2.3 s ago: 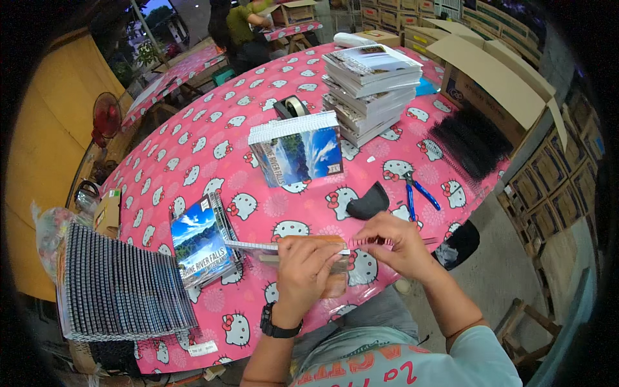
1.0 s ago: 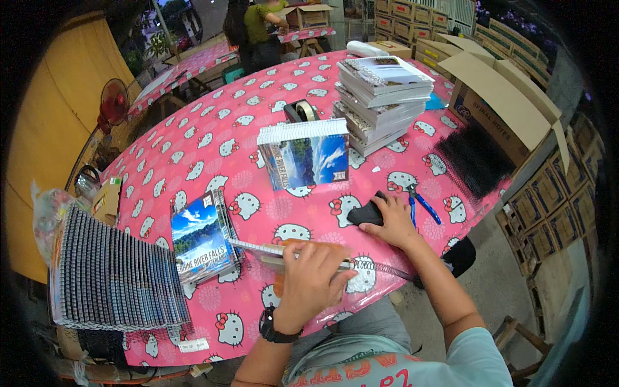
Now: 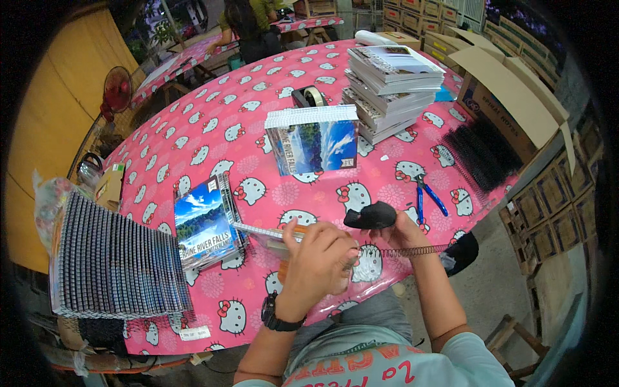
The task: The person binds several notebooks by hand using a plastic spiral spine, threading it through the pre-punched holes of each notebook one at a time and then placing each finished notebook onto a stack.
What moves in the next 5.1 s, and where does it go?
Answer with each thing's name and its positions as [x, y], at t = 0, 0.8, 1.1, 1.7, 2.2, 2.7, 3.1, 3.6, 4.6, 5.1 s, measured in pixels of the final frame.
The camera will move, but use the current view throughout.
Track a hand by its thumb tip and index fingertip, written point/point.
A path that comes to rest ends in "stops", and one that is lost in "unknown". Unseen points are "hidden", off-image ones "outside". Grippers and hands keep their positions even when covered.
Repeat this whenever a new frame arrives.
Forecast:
waterfall cover notebook: [288, 241] [294, 247] [289, 246] [280, 249] [283, 248] [292, 244] [300, 268] [319, 280] [264, 253] [206, 219]
black rubber pad: [371, 217] [351, 216] [339, 217] [307, 225] [296, 217] [355, 201] [370, 206] stops
black spiral coil: [399, 252] [381, 248] [362, 249] [345, 244] [333, 239] [330, 232] [333, 241] [347, 251] [300, 217] [238, 206]
left hand: [354, 257]/[352, 243] [327, 251]/[306, 212] [269, 236]/[247, 209] [268, 230]/[260, 214] [274, 231]/[267, 212] [270, 227]/[267, 208] [320, 247]/[313, 231] [334, 253]/[330, 243] [234, 224]/[242, 225] [230, 191]/[213, 172]
right hand: [399, 216]/[365, 213] [352, 227]/[356, 210] [351, 225]/[339, 213] [325, 231]/[313, 223] [312, 224]/[303, 217] [356, 217]/[362, 190] [367, 253]/[365, 229] [345, 263]/[345, 240] [378, 243]/[405, 182] [394, 202]/[394, 196]

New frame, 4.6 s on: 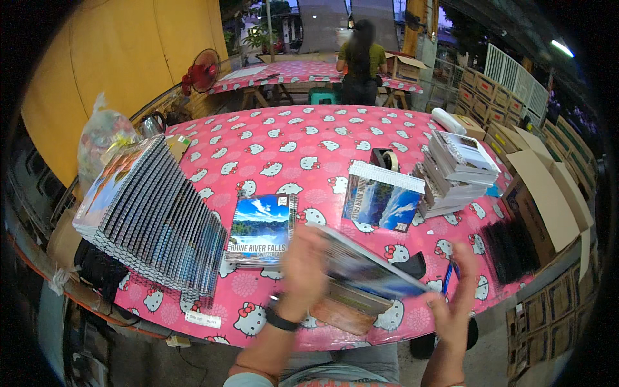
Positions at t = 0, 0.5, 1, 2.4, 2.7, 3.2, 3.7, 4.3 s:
waterfall cover notebook: [366, 265] [268, 227] [262, 229] stops
waterfall cover notebook: hidden hidden [377, 200] [344, 284] [351, 284] [343, 283] [345, 284] [335, 280]
black spiral coil: [372, 253] [295, 228] [296, 233] hidden hidden hidden hidden hidden
black spiral coil: hidden hidden hidden hidden hidden [486, 277] [471, 285] [427, 302]
left hand: [317, 240]/[322, 244] [294, 213]/[284, 189] [298, 243]/[292, 208] [300, 248]/[300, 244] [306, 251]/[305, 254] [295, 245]/[304, 251] [303, 249]/[289, 227] [397, 299]/[397, 279]
right hand: [422, 289]/[455, 250] [429, 271]/[430, 265] [392, 192]/[397, 184] [388, 286]/[381, 278] [479, 252]/[482, 247] [475, 256]/[482, 253] [472, 272]/[464, 262] [415, 302]/[414, 292]

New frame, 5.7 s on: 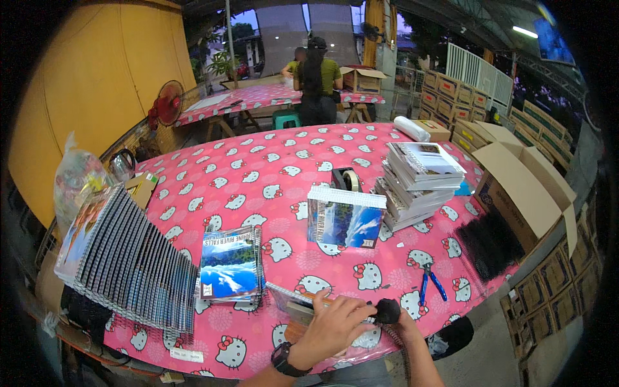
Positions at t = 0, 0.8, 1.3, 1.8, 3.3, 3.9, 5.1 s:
waterfall cover notebook: [311, 305] [302, 306] [322, 307] [322, 306] [345, 311] [342, 324] [226, 259]
black rubber pad: [387, 312] [374, 308] [360, 292] [340, 286] [369, 289] stops
black spiral coil: [397, 339] [396, 331] [380, 320] [367, 312] [360, 304] [364, 315] [256, 256]
left hand: [369, 325]/[372, 313] [354, 321]/[349, 285] [332, 314]/[314, 269] [293, 296]/[273, 270] [341, 306]/[338, 293] [347, 315]/[349, 310] [208, 290]/[199, 278]
right hand: [401, 314]/[378, 303] [394, 316]/[376, 305] [369, 301]/[365, 291] [354, 292]/[344, 286] [357, 318]/[358, 296] [352, 322]/[361, 308] [355, 209]/[355, 198]

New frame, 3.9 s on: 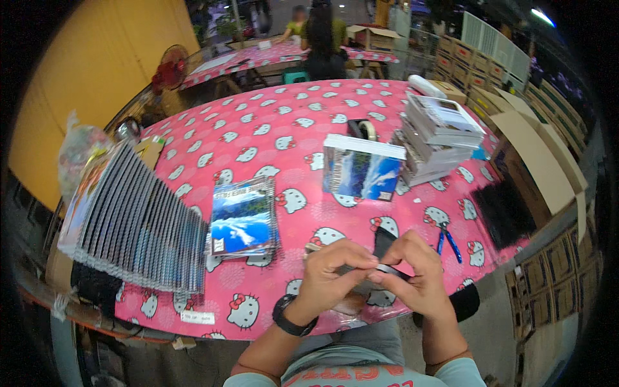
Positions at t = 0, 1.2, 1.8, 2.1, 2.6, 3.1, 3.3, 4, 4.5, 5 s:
waterfall cover notebook: [363, 279] [238, 213] stops
waterfall cover notebook: hidden [356, 171] [318, 224] [360, 251] [332, 253] [335, 260] [346, 259] [332, 257] [334, 255] [325, 255]
black spiral coil: [385, 269] [268, 208] hidden hidden hidden hidden hidden hidden hidden hidden
black spiral coil: hidden hidden hidden hidden hidden [472, 248] [451, 248] [417, 270] [415, 281] [406, 294]
left hand: [368, 269]/[370, 263] [218, 246]/[209, 235] [300, 233]/[271, 208] [312, 246]/[300, 231] [286, 246]/[281, 228] [275, 237]/[276, 228] [345, 268]/[314, 234] [379, 273]/[382, 261] [376, 280]/[380, 271] [380, 287]/[384, 277]
right hand: [373, 276]/[384, 261] [372, 159]/[372, 148] [380, 212]/[382, 198] [409, 259]/[418, 245] [387, 279]/[389, 272] [469, 232]/[474, 226] [456, 237]/[457, 225] [405, 273]/[401, 261] [406, 281]/[400, 270] [397, 281]/[391, 252]

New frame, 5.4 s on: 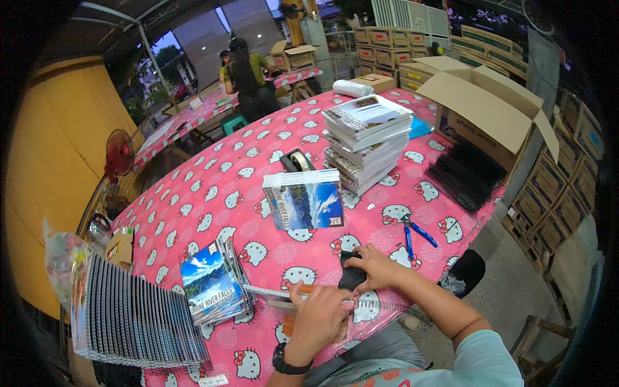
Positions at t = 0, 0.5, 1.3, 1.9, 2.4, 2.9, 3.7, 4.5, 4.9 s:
black rubber pad: [352, 272] [390, 278] [377, 279] [362, 286] [364, 280] [351, 280] [331, 270] [294, 277] [281, 274]
black spiral coil: [384, 306] [396, 311] [396, 305] [389, 303] [388, 303] [378, 297] [357, 298] [334, 295] [320, 291]
left hand: [354, 305]/[348, 298] [345, 307]/[341, 301] [339, 306]/[331, 299] [335, 305]/[330, 302] [336, 307]/[325, 302] [333, 308]/[327, 297] [319, 306]/[294, 273] [265, 294]/[260, 278] [259, 291]/[258, 276]
right hand: [356, 292]/[346, 263] [414, 272]/[383, 271] [406, 267]/[369, 273] [386, 277]/[350, 283] [359, 301]/[366, 274] [361, 283]/[345, 279] [341, 280]/[337, 270] [311, 287]/[303, 277] [296, 279]/[292, 269]

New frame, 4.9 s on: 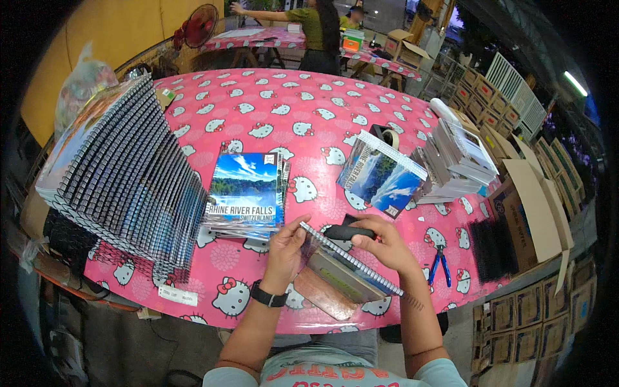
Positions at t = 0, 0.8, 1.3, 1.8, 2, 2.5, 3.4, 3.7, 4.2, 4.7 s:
waterfall cover notebook: [348, 261] [388, 280] [387, 294] [298, 214] [241, 189] [245, 186] [246, 193] stops
waterfall cover notebook: hidden hidden hidden hidden hidden [380, 183] [389, 242] [369, 265] [347, 268] [342, 271]
black rubber pad: [348, 230] [376, 241] stops
black spiral coil: [363, 266] [392, 267] [391, 275] [313, 210] [271, 183] [282, 187] hidden hidden hidden hidden
left hand: [304, 231]/[308, 216] [375, 265]/[380, 251] [379, 275]/[383, 265] [237, 142]/[241, 147] [250, 112]/[247, 115] [284, 210]/[280, 175] [344, 220]/[339, 194] [330, 240]/[332, 216] [313, 229]/[308, 212] [307, 225]/[307, 234]
right hand: [359, 243]/[351, 230] [386, 280]/[399, 259] [386, 283]/[399, 272] [436, 254]/[453, 227] [419, 256]/[426, 238] [408, 201]/[418, 195] [433, 275]/[437, 270] [389, 306]/[389, 297] [390, 289]/[378, 273] [468, 258]/[475, 254]

